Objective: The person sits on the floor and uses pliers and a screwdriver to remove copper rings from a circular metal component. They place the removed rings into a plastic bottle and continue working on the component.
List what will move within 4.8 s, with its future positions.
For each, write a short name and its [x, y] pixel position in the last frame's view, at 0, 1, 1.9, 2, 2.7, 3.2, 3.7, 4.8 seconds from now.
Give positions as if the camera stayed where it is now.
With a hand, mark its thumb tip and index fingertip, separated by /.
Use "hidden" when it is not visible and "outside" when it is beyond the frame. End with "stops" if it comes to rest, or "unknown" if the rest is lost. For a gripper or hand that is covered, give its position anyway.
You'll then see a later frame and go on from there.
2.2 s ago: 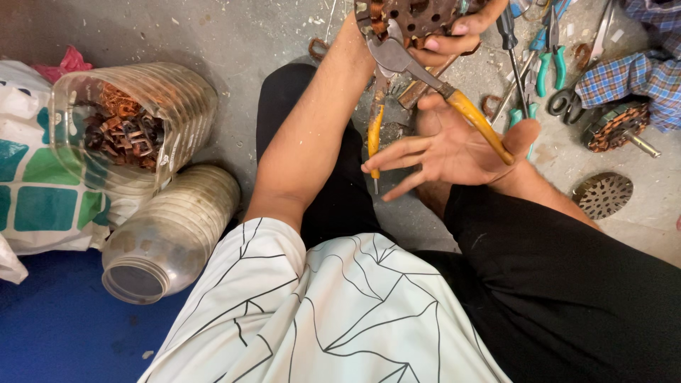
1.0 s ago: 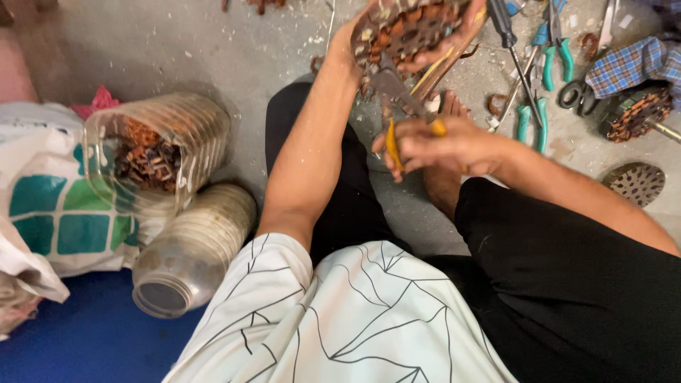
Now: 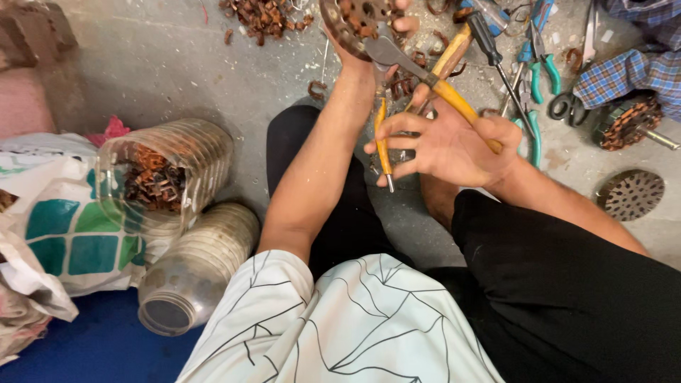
round metal stator with copper coils: [362, 19] [375, 44] [364, 25] [369, 16] [359, 33] [367, 44] [366, 43] [350, 33]
yellow-handled cutting pliers: [410, 94] [393, 112] [404, 107] [411, 100] [385, 108] [394, 114] [391, 116] [389, 106]
left hand: outside [409, 0]/[417, 47] outside outside outside/[391, 15] outside/[409, 30] [375, 1]/[419, 33] outside/[381, 10]
right hand: [482, 137]/[418, 109] [505, 115]/[406, 129] [401, 147]/[406, 141] [411, 135]/[417, 127] [469, 141]/[404, 140] [463, 148]/[412, 143] [399, 147]/[382, 147] [470, 149]/[408, 138]

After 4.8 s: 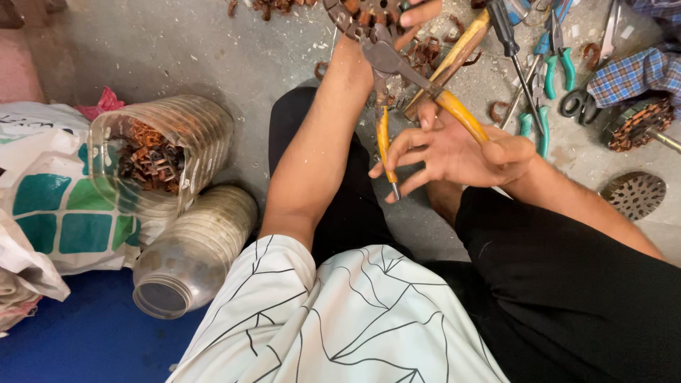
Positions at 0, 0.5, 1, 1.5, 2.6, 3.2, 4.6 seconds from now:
round metal stator with copper coils: [367, 16] [382, 24] [380, 24] [397, 28] outside outside [398, 14]
yellow-handled cutting pliers: [410, 98] [406, 102] [418, 103] [414, 106] [438, 88] [423, 87] [407, 113]
left hand: outside outside/[426, 24] outside/[436, 20] outside/[442, 15] outside outside outside
right hand: [494, 148]/[426, 132] [511, 108]/[411, 120] [474, 126]/[423, 130] [399, 143]/[408, 153] [450, 140]/[458, 120] [474, 136]/[451, 115] [521, 139]/[432, 138]

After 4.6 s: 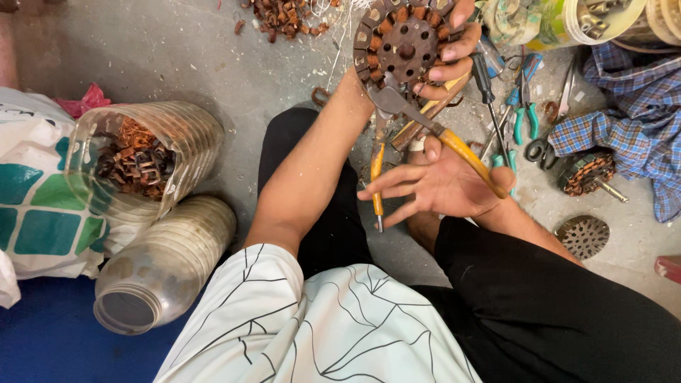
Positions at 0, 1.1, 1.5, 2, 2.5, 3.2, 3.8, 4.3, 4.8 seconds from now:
round metal stator with copper coils: [405, 47] [406, 51] [403, 44] [403, 48] [340, 28] [399, 3] outside [432, 48] [417, 78]
yellow-handled cutting pliers: [410, 136] [408, 135] [409, 131] [411, 139] [389, 141] [435, 133] [493, 123] [437, 154] [415, 164]
left hand: outside/[446, 31] outside/[450, 42] outside/[439, 39] outside/[442, 42] outside [271, 9]/[300, 2] outside [461, 18]/[475, 55] [432, 52]/[458, 94]
right hand: [510, 168]/[431, 161] [518, 156]/[422, 152] [494, 171]/[419, 151] [428, 181]/[378, 153] [385, 152]/[381, 142] [351, 204]/[343, 188] [479, 210]/[471, 142] [495, 217]/[435, 174] [500, 190]/[408, 161]

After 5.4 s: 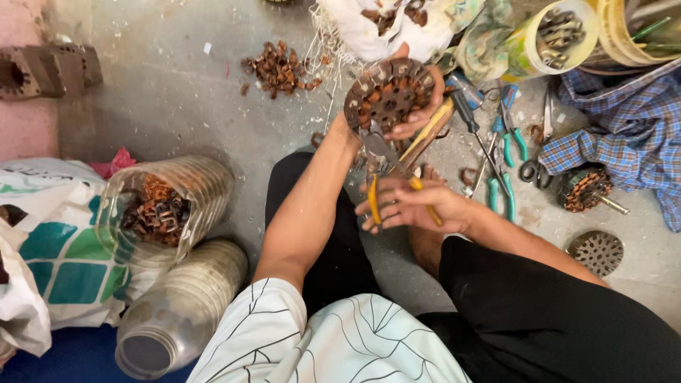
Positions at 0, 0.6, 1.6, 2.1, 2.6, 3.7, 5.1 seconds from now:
round metal stator with copper coils: [389, 96] [374, 74] [373, 70] [385, 91] [390, 96] [401, 103] [352, 73]
yellow-handled cutting pliers: [392, 174] [404, 153] [393, 169] [397, 167] [402, 166] [406, 173] [403, 148]
left hand: [405, 38]/[431, 99] [359, 45]/[398, 41] [343, 24]/[397, 30] [371, 27]/[426, 82] [385, 28]/[433, 91] [410, 53]/[440, 103] [314, 35]/[357, 39]
right hand: [399, 194]/[367, 190] [400, 179]/[408, 175] [459, 212]/[399, 180] [494, 175]/[404, 170] [497, 172]/[409, 168] [415, 194]/[382, 188] [409, 183]/[414, 175]

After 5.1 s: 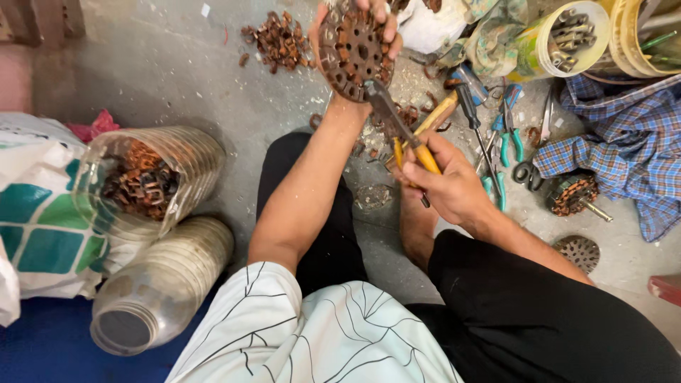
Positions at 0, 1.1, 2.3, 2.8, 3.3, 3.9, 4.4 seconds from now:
round metal stator with copper coils: [358, 51] [365, 64] [390, 76] [396, 93] [400, 94] [349, 54] [362, 47]
yellow-handled cutting pliers: [402, 136] [421, 144] [408, 160] [408, 165] [399, 170] [417, 112] [424, 95]
left hand: [321, 5]/[366, 14] [368, 28]/[396, 34] [406, 17]/[428, 76] [427, 38]/[434, 102] [428, 43]/[429, 106] [346, 19]/[374, 35] [358, 25]/[378, 31]
right hand: [405, 173]/[410, 165] [446, 207]/[420, 163] [497, 195]/[414, 177] [493, 175]/[412, 176] [409, 194]/[381, 185] [433, 157]/[452, 125] [473, 289]/[539, 280]

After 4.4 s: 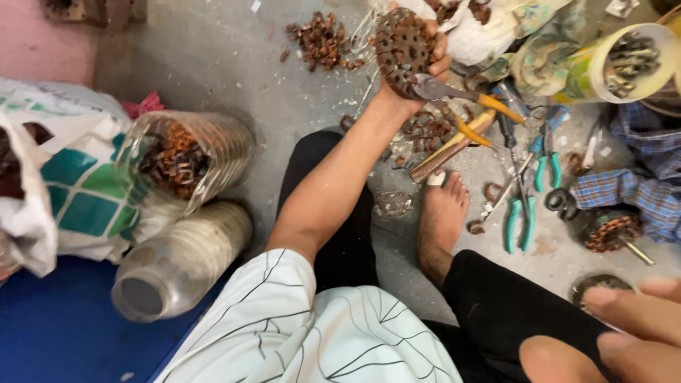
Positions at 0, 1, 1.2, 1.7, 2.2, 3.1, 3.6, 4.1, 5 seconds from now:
round metal stator with copper coils: [405, 53] [412, 59] [395, 63] [415, 62] [412, 56] [431, 88] [433, 83] [427, 70] [416, 62]
yellow-handled cutting pliers: [463, 104] [471, 112] [446, 114] [436, 144] [433, 160] [436, 165] [437, 166] [432, 151] [427, 154]
left hand: [404, 31]/[423, 38] [408, 29]/[428, 39] [408, 32]/[427, 42] [412, 19]/[443, 30] [413, 20]/[440, 35] [459, 25]/[466, 96] [455, 30]/[465, 87] [429, 26]/[467, 52] [425, 29]/[450, 44]
right hand: [497, 293]/[569, 288] [474, 279]/[513, 264] [479, 182]/[500, 147] [440, 173]/[433, 164] [493, 218]/[432, 175] [527, 189]/[427, 157] [462, 184]/[433, 175] [410, 190]/[424, 197] [463, 232]/[440, 198]

